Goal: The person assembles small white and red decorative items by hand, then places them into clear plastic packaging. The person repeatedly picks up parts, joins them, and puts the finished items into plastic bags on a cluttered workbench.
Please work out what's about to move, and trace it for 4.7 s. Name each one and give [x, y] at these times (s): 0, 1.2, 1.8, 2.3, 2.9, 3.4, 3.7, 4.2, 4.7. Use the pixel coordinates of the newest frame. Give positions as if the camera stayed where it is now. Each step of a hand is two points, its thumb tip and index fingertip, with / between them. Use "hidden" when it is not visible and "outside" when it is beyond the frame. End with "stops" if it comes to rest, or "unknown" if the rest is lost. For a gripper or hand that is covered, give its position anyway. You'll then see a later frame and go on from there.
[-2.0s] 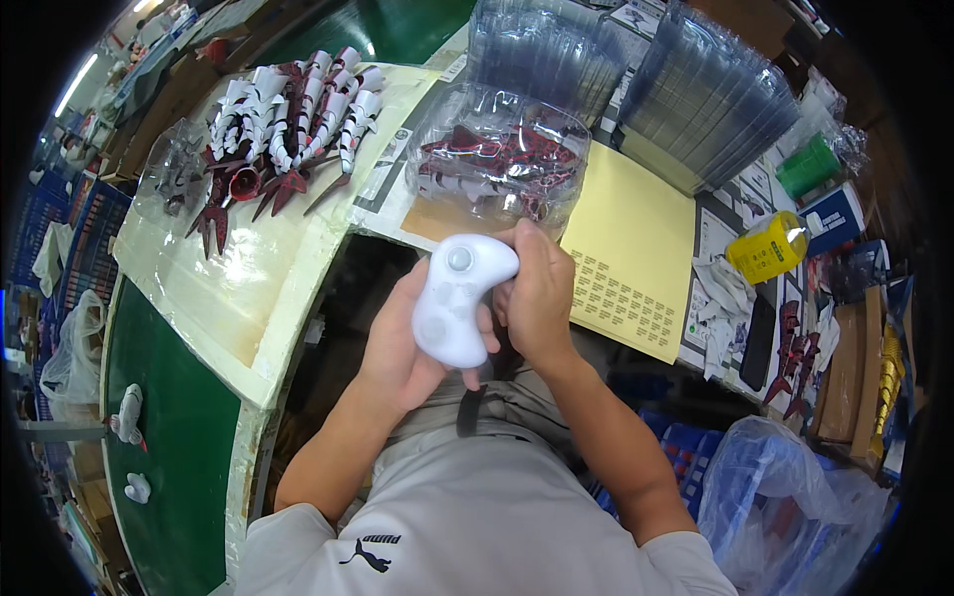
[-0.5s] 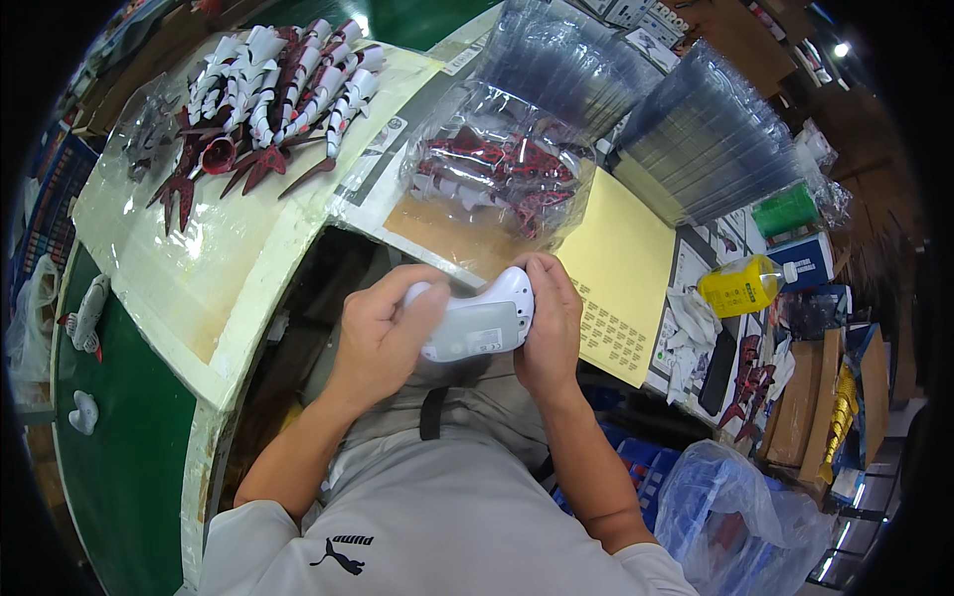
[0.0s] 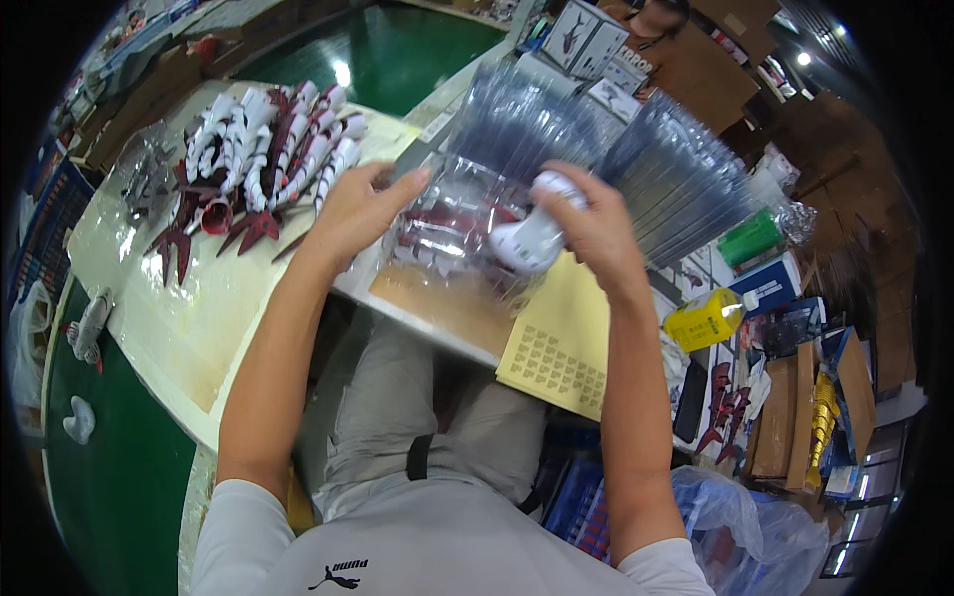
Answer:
white remote controller: [535, 228] [404, 10] [413, 35] [419, 15] [419, 15] [419, 15] [419, 15] [419, 15] hidden
clear blister pack with red toy shark: [455, 223] [374, 51] [407, 55] [406, 31] [406, 31] [406, 31] [406, 31] [406, 31] hidden
empty clear plastic tray: hidden [531, 93] [497, 112] [500, 123] [587, 22] [475, 239] [460, 251] stops
white and red toy shark body: [89, 328] [89, 328] [89, 328] [89, 328] [101, 322] [100, 322] [132, 308] [143, 298] [72, 269]
white remote controller: [79, 422] [79, 422] [79, 422] [79, 422] [94, 364] [109, 375] [125, 374] [154, 349] [154, 349]
left hand: [424, 176]/[403, 182] [334, 46]/[315, 44] [392, 39]/[359, 51] [95, 231]/[84, 201] [118, 362]/[119, 320] [118, 380]/[109, 342] [138, 342]/[126, 311] [125, 272]/[127, 289] [69, 264]/[83, 247]
right hand: [546, 201]/[551, 177] [547, 117]/[550, 109] [546, 135]/[558, 129] [560, 140]/[561, 129] [678, 81]/[665, 76] [527, 186]/[519, 199] [540, 189]/[538, 190] [654, 278]/[644, 271] [632, 360]/[631, 357]

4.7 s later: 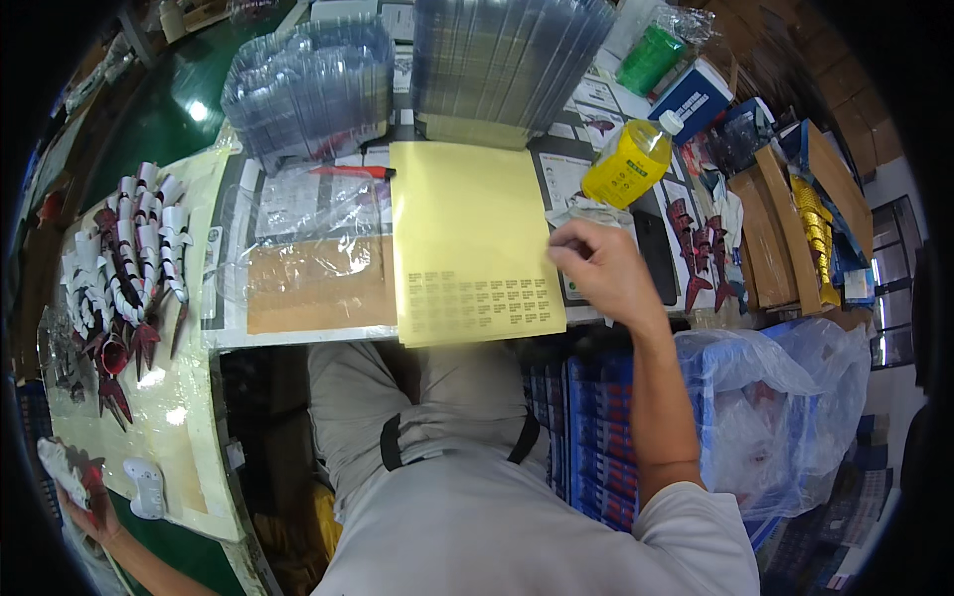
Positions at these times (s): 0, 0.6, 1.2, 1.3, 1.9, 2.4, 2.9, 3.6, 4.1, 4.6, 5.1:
white and red toy shark body: [66, 472] [408, 379] [414, 364] [412, 363] [409, 359] [412, 369] [346, 385] [235, 434] [170, 413] [194, 414] [235, 415]
segmented white and red shark tail: [174, 261] [174, 261] [174, 261] [174, 261] [174, 261] [174, 261] [174, 261] [191, 255] [237, 383] [322, 361] [357, 329]
left hand: [61, 472]/[61, 449] [432, 407]/[405, 348] [435, 391]/[413, 337] [434, 390]/[412, 337] [430, 388]/[411, 321] [433, 396]/[417, 335] [345, 413]/[355, 343] [220, 449]/[223, 392] [147, 444]/[157, 380] [183, 458]/[165, 371] [234, 462]/[189, 371]
right hand: [554, 252]/[553, 247] [463, 280]/[465, 276] [469, 272]/[476, 267] [472, 268]/[478, 265] [412, 313]/[416, 314] [406, 336]/[412, 302] [359, 299]/[360, 285] [184, 229]/[192, 206] [243, 423]/[207, 292] [298, 421]/[284, 345] [332, 386]/[314, 320]

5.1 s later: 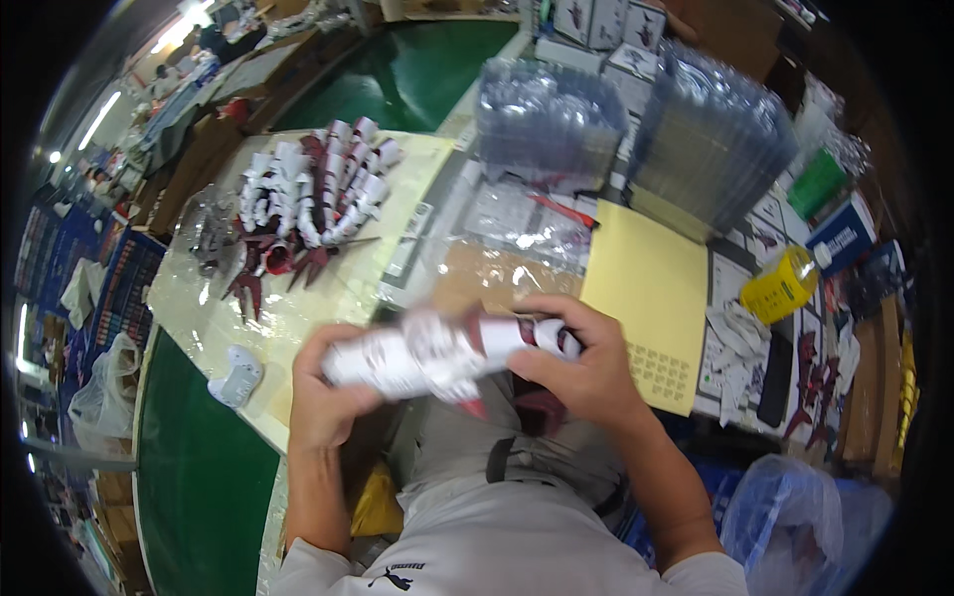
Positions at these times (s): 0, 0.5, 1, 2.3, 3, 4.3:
white and red toy shark body: [402, 359] [317, 375] [385, 414] [405, 448] [418, 447] [424, 452]
segmented white and red shark tail: [540, 340] [364, 277] [404, 350] [440, 391] [491, 407] [517, 419]
dark red tail fin piece: hidden [437, 289] [510, 411] [535, 398] [541, 405] [556, 410]
left hand: [380, 395]/[368, 305] [352, 413]/[332, 308] [375, 414]/[394, 336] [396, 452]/[431, 376] [424, 475]/[466, 386] [441, 485]/[482, 410]
right hand: [503, 375]/[509, 317] [584, 390]/[584, 387] [512, 420]/[511, 403] [506, 418]/[511, 395] [526, 432]/[527, 396] [547, 433]/[535, 399]

